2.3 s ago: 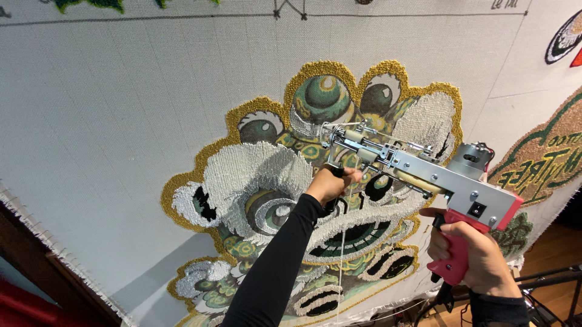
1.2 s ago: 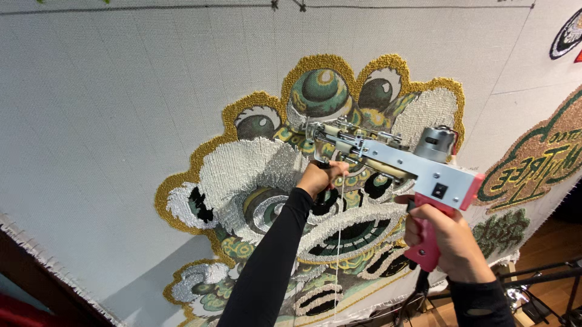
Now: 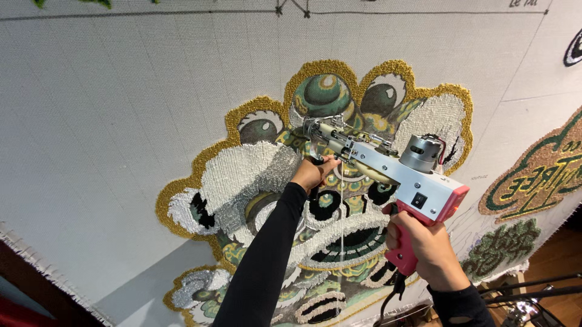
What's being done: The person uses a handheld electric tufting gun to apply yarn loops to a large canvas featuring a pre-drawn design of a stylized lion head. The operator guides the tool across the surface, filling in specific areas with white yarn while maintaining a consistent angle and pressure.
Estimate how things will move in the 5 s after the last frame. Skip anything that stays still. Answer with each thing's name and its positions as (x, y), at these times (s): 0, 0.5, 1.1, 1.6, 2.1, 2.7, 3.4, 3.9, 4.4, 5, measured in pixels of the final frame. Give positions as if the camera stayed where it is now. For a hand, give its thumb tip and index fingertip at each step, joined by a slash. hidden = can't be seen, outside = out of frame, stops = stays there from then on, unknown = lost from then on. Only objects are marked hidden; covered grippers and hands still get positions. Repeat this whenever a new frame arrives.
pink and silver tufting gun: (398, 178) (446, 189) (445, 192) (437, 190) (463, 203) (452, 213) (450, 206) (454, 197) (462, 205) (456, 190)
left hand: (337, 161)/(337, 159) (361, 175)/(362, 180) (362, 178)/(361, 183) (360, 179)/(359, 182) (319, 139)/(314, 136) (313, 135)/(310, 138) (358, 192)/(360, 179) (361, 201)/(361, 201) (373, 199)/(367, 202) (367, 183)/(362, 191)
right hand: (397, 216)/(390, 214) (452, 234)/(430, 223) (450, 238)/(429, 230) (442, 235)/(422, 226) (468, 257)/(443, 245) (457, 264)/(444, 260) (458, 254)/(444, 252) (468, 241)/(442, 234) (470, 248)/(444, 240) (465, 234)/(444, 225)

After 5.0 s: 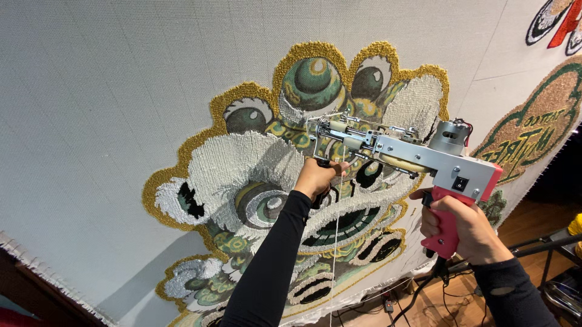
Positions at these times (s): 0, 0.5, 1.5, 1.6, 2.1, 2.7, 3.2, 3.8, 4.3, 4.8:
pink and silver tufting gun: (427, 165) (419, 161) (366, 163) (366, 164) (361, 168) (363, 168) (375, 172) (436, 184) (424, 177) (415, 169)
left hand: (347, 164)/(342, 173) (339, 161)/(338, 168) (310, 147)/(301, 160) (310, 146)/(299, 159) (310, 142)/(306, 162) (311, 142)/(300, 160) (316, 153)/(317, 150) (345, 172)/(345, 178) (339, 174)/(339, 178) (333, 171)/(335, 176)
right hand: (436, 204)/(417, 198) (426, 199)/(418, 198) (367, 197)/(365, 193) (367, 198)/(365, 193) (366, 203)/(366, 189) (365, 203)/(365, 191) (378, 208)/(377, 203) (439, 232)/(418, 218) (428, 221)/(408, 208) (418, 211)/(400, 200)

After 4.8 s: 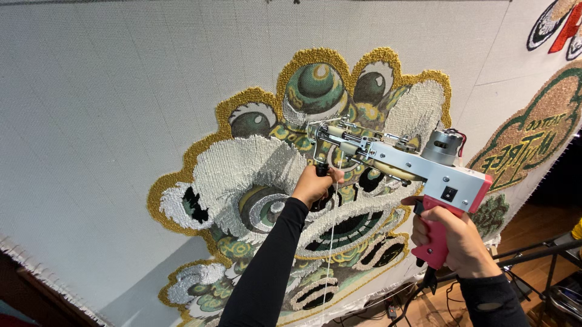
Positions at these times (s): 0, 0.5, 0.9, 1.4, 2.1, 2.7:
pink and silver tufting gun: (420, 173) (388, 163) (377, 162) (379, 165) (375, 163) (375, 161)
left hand: (338, 175)/(340, 179) (328, 158)/(327, 162) (323, 161)/(322, 165) (323, 161)/(319, 166) (318, 148)/(315, 162) (317, 146)/(317, 152)
right hand: (425, 214)/(406, 203) (389, 198)/(377, 194) (374, 199)/(366, 193) stops

